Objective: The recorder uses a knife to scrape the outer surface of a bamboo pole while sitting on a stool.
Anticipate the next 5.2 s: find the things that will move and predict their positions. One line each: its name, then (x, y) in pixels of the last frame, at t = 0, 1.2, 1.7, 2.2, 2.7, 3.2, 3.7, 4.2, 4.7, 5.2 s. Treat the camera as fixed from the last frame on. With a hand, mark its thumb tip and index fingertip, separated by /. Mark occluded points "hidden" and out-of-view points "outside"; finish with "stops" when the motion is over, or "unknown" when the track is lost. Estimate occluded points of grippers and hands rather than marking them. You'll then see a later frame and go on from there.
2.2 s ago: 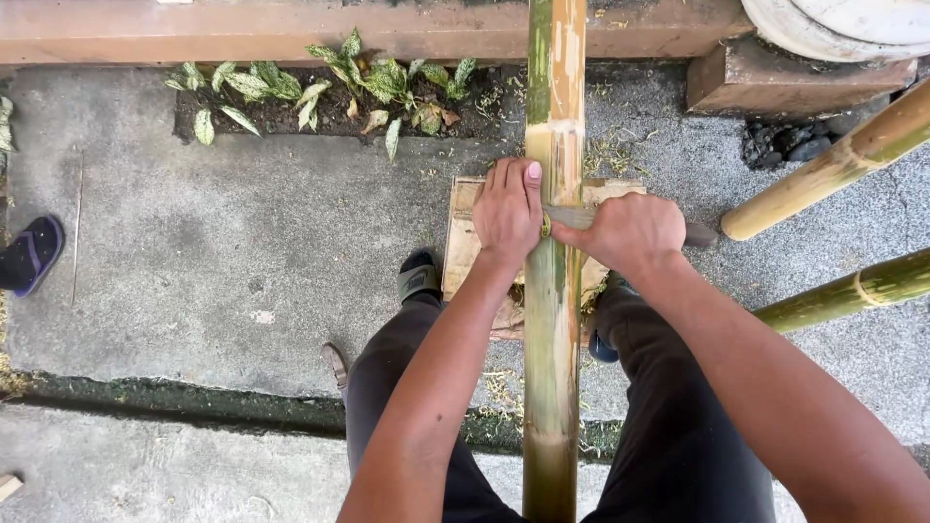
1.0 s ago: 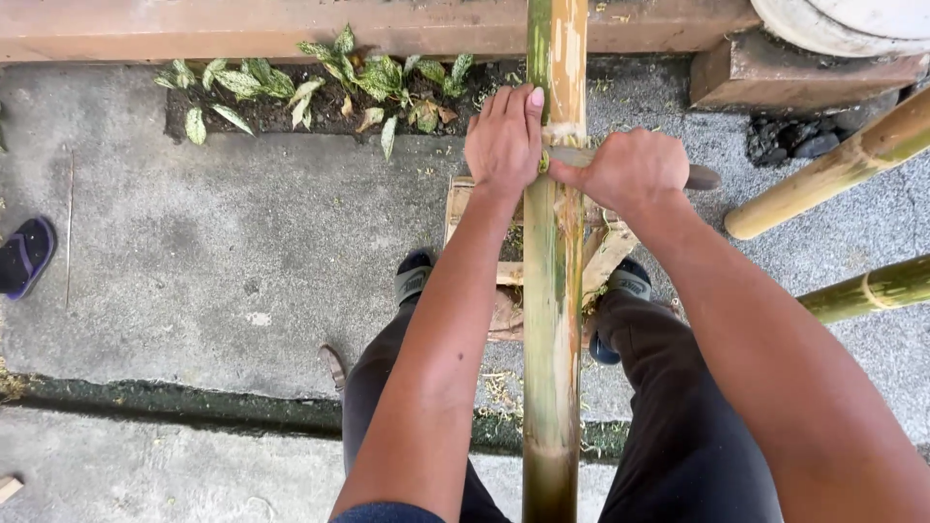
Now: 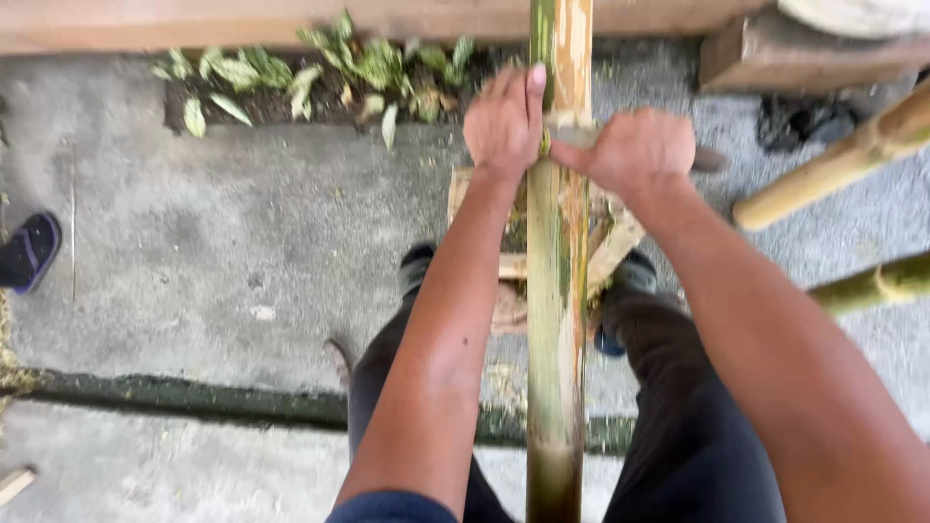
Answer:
knife with dark handle: (584, 139) (634, 202) (667, 187) (608, 311) (613, 312) (607, 294) (611, 285) (612, 281) (609, 278) (612, 233)
partly scraped bamboo pole: (557, 250) (545, 244) (552, 247) (571, 261) (573, 245) (572, 242) (573, 240) (574, 235) (570, 235) (567, 249)
left hand: (536, 82)/(530, 88) (523, 99)/(522, 102) (571, 375)/(534, 380) (525, 294)/(516, 279) (546, 250)/(541, 246) (544, 233)/(538, 231) (553, 225)/(542, 207) (552, 223)/(543, 201) (551, 218)/(541, 194) (551, 172)/(542, 158)
right hand: (549, 144)/(619, 148) (622, 181)/(634, 211) (695, 158)/(668, 213) (583, 330)/(635, 343) (583, 326)/(651, 336) (582, 313)/(646, 323) (586, 304)/(644, 310) (584, 297)/(643, 302) (580, 292)/(639, 299) (582, 255)/(643, 261)

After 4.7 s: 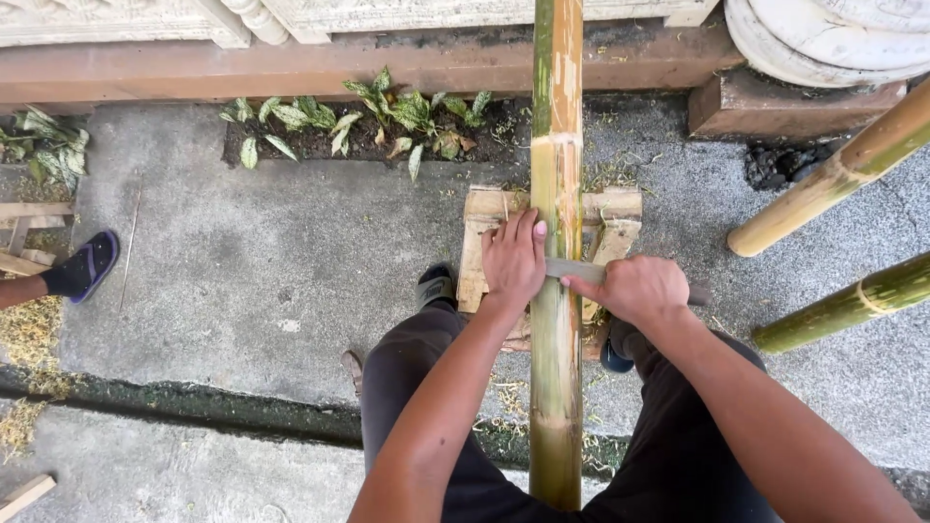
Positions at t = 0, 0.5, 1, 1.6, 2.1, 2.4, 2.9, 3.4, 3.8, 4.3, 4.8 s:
knife with dark handle: (591, 273) (592, 234) (585, 200) (581, 150) (584, 307) (589, 328) (594, 303) (593, 316) (595, 308) (593, 284) (594, 277)
left hand: (540, 223)/(533, 207) (538, 186)/(533, 179) (535, 151)/(529, 147) (532, 112)/(525, 109) (540, 261)/(527, 245) (539, 289)/(527, 269) (544, 264)/(529, 240) (544, 270)/(528, 247) (544, 263)/(531, 243) (542, 237)/(531, 222) (542, 230)/(534, 215)
right hand: (565, 282)/(621, 294) (565, 251)/(622, 260) (556, 214)/(616, 225) (554, 178)/(612, 185) (558, 316)/(608, 332) (563, 342)/(617, 345) (568, 324)/(620, 326) (567, 330)/(621, 335) (567, 322)/(623, 332) (566, 299)/(617, 307) (567, 287)/(623, 299)

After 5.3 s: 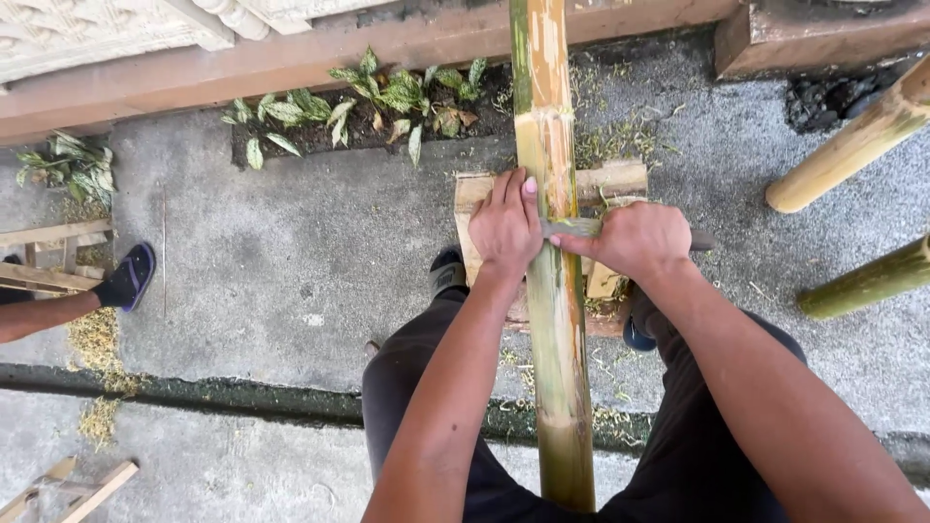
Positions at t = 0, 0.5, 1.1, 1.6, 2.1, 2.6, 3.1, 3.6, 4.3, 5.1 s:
knife with dark handle: (586, 228) (578, 182) (574, 156) (587, 251) (595, 255) (597, 277) (593, 262) (594, 256) (583, 188) (588, 232)
partly scraped bamboo pole: (554, 218) (551, 231) (550, 245) (553, 234) (562, 240) (562, 237) (566, 236) (564, 231) (557, 227) (558, 212)
left hand: (526, 183)/(520, 169) (522, 135)/(513, 128) (525, 92)/(512, 81) (532, 207)/(519, 189) (536, 208)/(527, 193) (537, 235)/(528, 217) (536, 225)/(530, 211) (537, 214)/(530, 199) (527, 150)/(523, 140) (529, 193)/(528, 180)
right hand: (554, 246)/(620, 247) (545, 194)/(616, 216) (541, 160)/(611, 173) (555, 268)/(620, 277) (564, 270)/(630, 276) (566, 295)/(634, 304) (564, 281)/(632, 285) (564, 271)/(635, 271) (551, 208)/(625, 210) (556, 246)/(630, 245)

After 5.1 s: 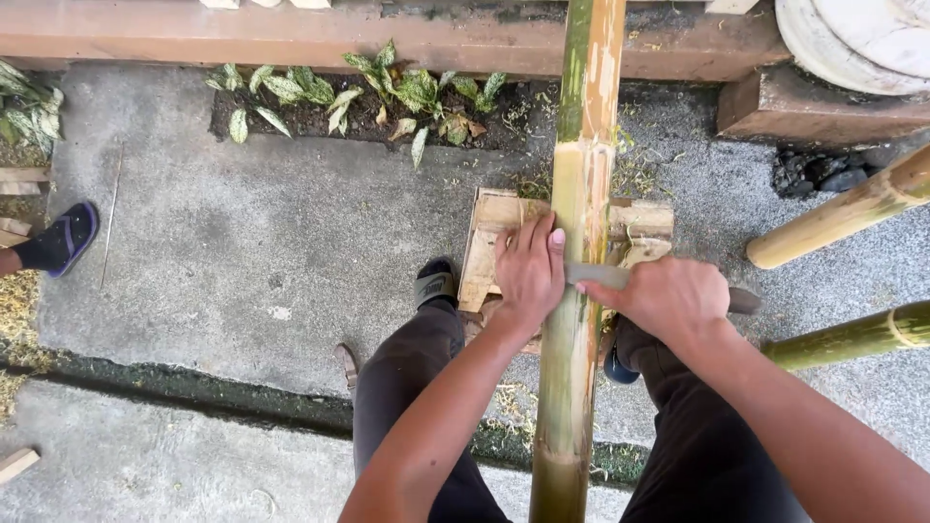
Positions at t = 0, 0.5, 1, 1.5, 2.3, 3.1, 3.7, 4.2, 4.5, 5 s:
knife with dark handle: (612, 278) (609, 265) (611, 232) (612, 236) (604, 209) (606, 186) (611, 192) (616, 179) (632, 189) (658, 253)
partly scraped bamboo pole: (578, 250) (577, 246) (575, 271) (574, 276) (571, 267) (573, 271) (569, 265) (567, 265) (575, 272) (563, 272)
left hand: (554, 228)/(549, 212) (552, 217)/(549, 200) (555, 191)/(551, 177) (556, 183)/(552, 169) (548, 163)/(545, 150) (554, 129)/(549, 117) (561, 135)/(553, 116) (580, 130)/(558, 96) (555, 167)/(542, 138) (563, 171)/(557, 167)
right hand: (581, 289)/(649, 295) (579, 278)/(650, 291) (578, 255)/(649, 262) (578, 245)/(649, 254) (571, 224)/(647, 236) (569, 198)/(646, 212) (579, 201)/(641, 219) (579, 192)/(634, 207) (629, 199)/(620, 255) (626, 260)/(637, 281)

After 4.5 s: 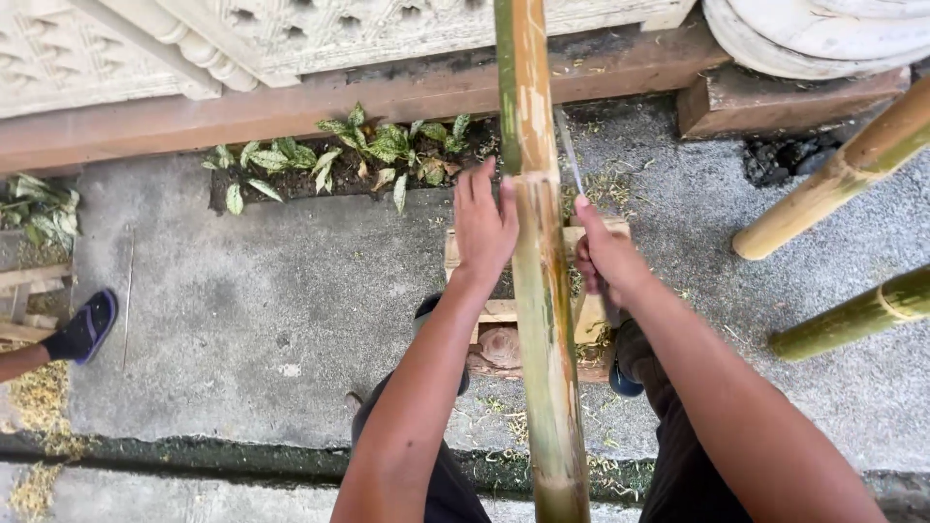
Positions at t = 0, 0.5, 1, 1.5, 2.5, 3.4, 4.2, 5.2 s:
knife with dark handle: (580, 192) (617, 248) (590, 277) (598, 249) (602, 231) (642, 287) (574, 348) (568, 354)
left hand: (505, 182)/(490, 157) (518, 185)/(512, 182) (499, 185)/(499, 191) (521, 204)/(513, 203) (578, 312)/(552, 329) (607, 421)/(580, 393) (554, 425)/(522, 384) (537, 379)/(554, 368)
right hand: (578, 201)/(581, 255) (589, 259)/(602, 278) (578, 260)/(579, 275) (575, 262)/(577, 277) (589, 261)/(595, 273) (632, 316)/(641, 329) (575, 370)/(611, 357) (563, 365)/(611, 362)

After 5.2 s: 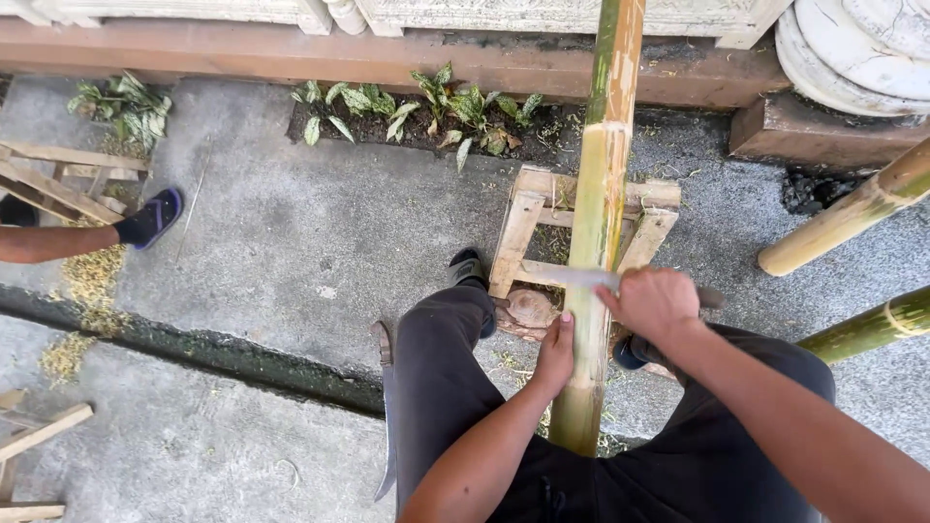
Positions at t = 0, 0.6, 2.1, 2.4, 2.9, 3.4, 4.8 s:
knife with dark handle: (603, 280) (600, 283) (695, 201) (691, 196) (673, 201) (671, 204) (631, 217)
partly scraped bamboo pole: (597, 225) (595, 216) (575, 232) (576, 234) (590, 235) (586, 221) (595, 203)
left hand: (566, 314)/(579, 316) (599, 327)/(576, 307) (617, 248)/(596, 201) (608, 368)/(610, 368) (573, 174)/(567, 186) (604, 245)/(560, 209) (616, 270)/(564, 242)
right hand: (597, 287)/(639, 294) (596, 287)/(638, 288) (664, 220)/(667, 237) (668, 218)/(672, 232) (656, 223)/(661, 236) (675, 208)/(664, 237) (637, 215)/(680, 207)

